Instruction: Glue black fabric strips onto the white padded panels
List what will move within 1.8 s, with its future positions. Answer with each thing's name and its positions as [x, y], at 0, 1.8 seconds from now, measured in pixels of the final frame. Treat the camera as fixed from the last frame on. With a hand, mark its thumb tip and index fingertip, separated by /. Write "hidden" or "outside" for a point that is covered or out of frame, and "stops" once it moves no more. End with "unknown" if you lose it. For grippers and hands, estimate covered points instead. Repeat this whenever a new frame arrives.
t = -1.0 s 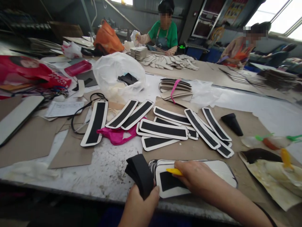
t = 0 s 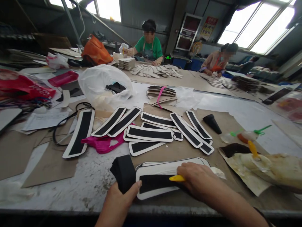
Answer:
yellow-handled glue brush: [182, 178] [221, 178]
right hand: [183, 177]/[181, 180] [208, 173]/[207, 175]

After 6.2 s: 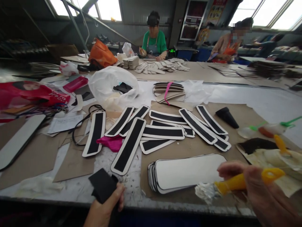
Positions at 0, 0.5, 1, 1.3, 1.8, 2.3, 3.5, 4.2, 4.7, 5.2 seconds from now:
yellow-handled glue brush: [238, 183] [193, 174] [241, 179] [203, 182] [230, 194] [203, 201] [213, 179] [195, 203] [202, 183] [270, 191]
bundle of black fabric strips: [106, 189] [138, 169] [137, 170] [136, 170] [137, 172] [137, 173] [139, 173] [141, 173] [139, 172] [138, 171]
left hand: [126, 182]/[122, 188] [157, 175]/[151, 172] [156, 176]/[151, 174] [156, 177]/[150, 175] [156, 180]/[151, 178] [156, 179]/[150, 177] [155, 180]/[152, 182] [158, 180]/[153, 179] [155, 181]/[151, 179] [155, 177]/[153, 178]
right hand: [244, 166]/[221, 170] [186, 167]/[188, 171] [229, 173]/[228, 173] [203, 177]/[201, 180] [229, 189]/[218, 183] [200, 196]/[192, 193] [209, 177]/[205, 178] [188, 195]/[183, 197] [202, 180]/[199, 182] [254, 183]/[248, 181]

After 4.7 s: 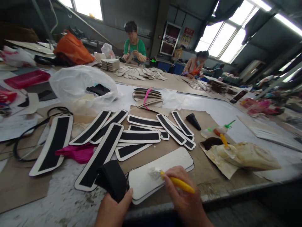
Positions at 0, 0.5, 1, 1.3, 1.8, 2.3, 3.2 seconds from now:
yellow-handled glue brush: [171, 179] [214, 176] [148, 194] [153, 196] [160, 190] [182, 187] [150, 169]
bundle of black fabric strips: [112, 181] [110, 180] [111, 199] [112, 201] [113, 203] [110, 202] [105, 190]
black fabric strip: hidden hidden hidden [134, 195] [138, 192] [156, 189] [159, 182]
left hand: [130, 187]/[126, 187] [129, 183]/[127, 185] [134, 204]/[137, 219] unknown
right hand: [171, 176]/[168, 179] [205, 172]/[202, 171] [127, 198]/[134, 195] [134, 196]/[142, 204] [142, 189]/[144, 196] [166, 176]/[168, 175] [145, 174]/[148, 177]

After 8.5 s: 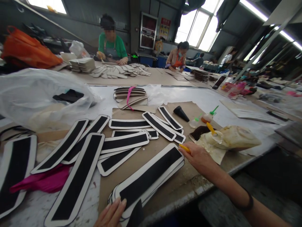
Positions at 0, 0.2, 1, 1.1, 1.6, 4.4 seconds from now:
yellow-handled glue brush: [187, 150] [189, 148] [191, 176] [190, 182] [181, 191] hidden
bundle of black fabric strips: hidden outside outside outside outside [90, 208]
white padded panel: [149, 177] [150, 175] [145, 191] [144, 195] [138, 206] [71, 175]
black fabric strip: [150, 176] [150, 175] [145, 191] [144, 195] [138, 206] [71, 175]
right hand: [179, 147]/[180, 151] [177, 149]/[185, 153] [172, 168]/[183, 170] [171, 172]/[181, 175] [166, 182]/[173, 185] unknown

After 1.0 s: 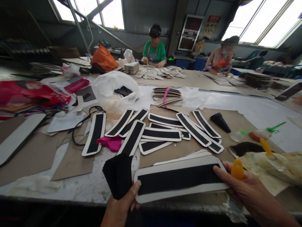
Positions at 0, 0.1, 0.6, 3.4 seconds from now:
yellow-handled glue brush: [236, 183] [234, 187] [220, 192] hidden
bundle of black fabric strips: [118, 177] [119, 179] [117, 182] [142, 169]
white padded panel: [179, 178] [178, 181] [171, 188] [126, 144]
black fabric strip: [179, 178] [178, 181] [171, 188] [126, 144]
left hand: [140, 183]/[137, 189] [138, 183]/[133, 191] [135, 185]/[133, 177] [156, 175]/[151, 185]
right hand: [214, 167]/[223, 175] [211, 170]/[221, 179] [204, 177]/[209, 184] unknown

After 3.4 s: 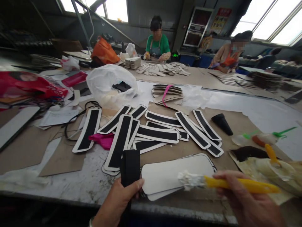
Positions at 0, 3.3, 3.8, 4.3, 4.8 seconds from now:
yellow-handled glue brush: hidden [164, 200] [172, 204] [218, 212] [185, 187]
bundle of black fabric strips: [131, 170] hidden hidden [119, 196] [123, 173]
black fabric strip: hidden hidden [146, 189] [189, 200] [170, 194]

